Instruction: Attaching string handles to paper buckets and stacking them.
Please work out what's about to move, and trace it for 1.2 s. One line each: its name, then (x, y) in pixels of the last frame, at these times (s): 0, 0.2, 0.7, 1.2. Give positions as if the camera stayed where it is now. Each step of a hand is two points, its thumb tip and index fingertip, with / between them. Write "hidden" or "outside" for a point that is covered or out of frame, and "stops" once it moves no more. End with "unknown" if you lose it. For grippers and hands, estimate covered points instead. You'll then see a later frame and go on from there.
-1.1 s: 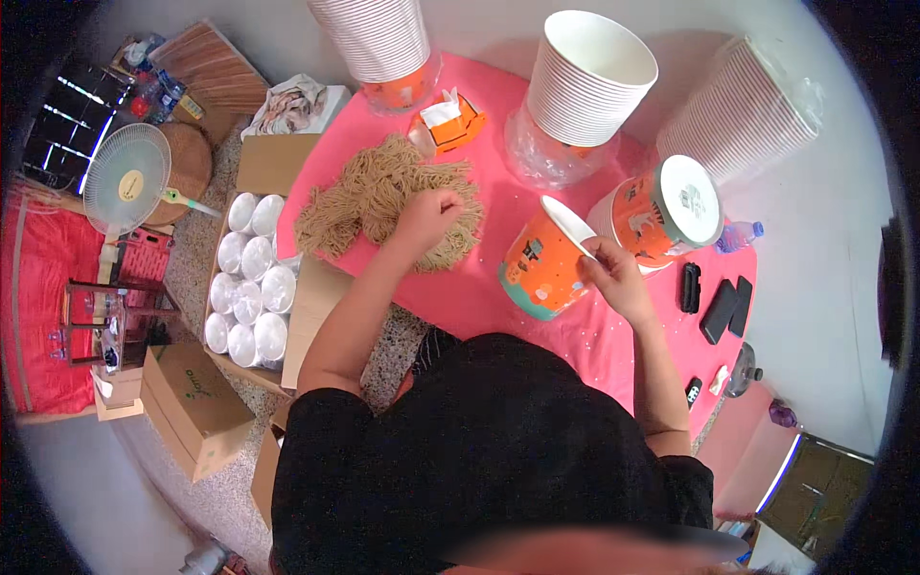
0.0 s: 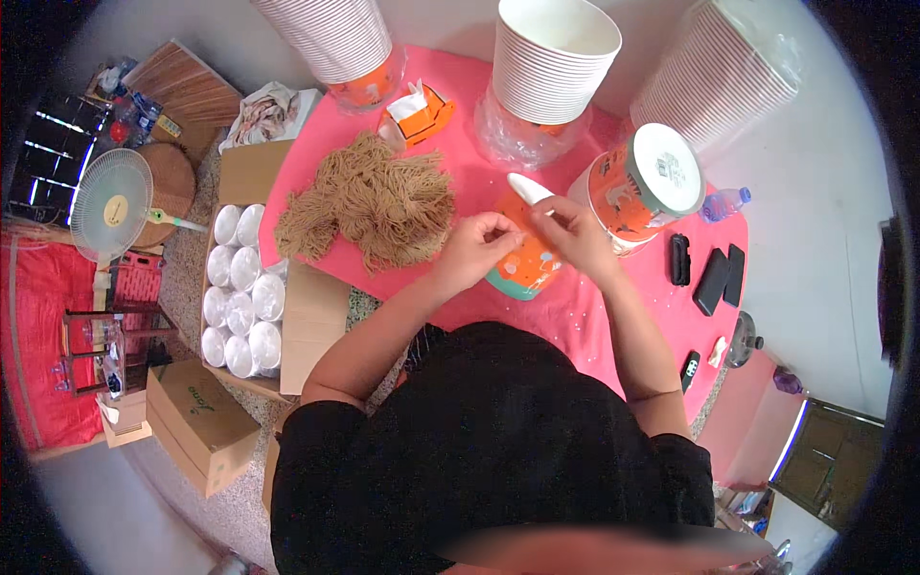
orange printed paper bucket: (529, 247) (530, 239) (539, 234) (529, 271)
tan string handle: (506, 234) (493, 212) (508, 226) (483, 192)
left hand: (518, 236)/(519, 237) (487, 217)/(488, 223) (505, 229)/(502, 227) (481, 199)/(484, 194)
right hand: (536, 222)/(534, 219) (557, 227)/(537, 191) (554, 222)/(544, 219) (564, 216)/(559, 222)

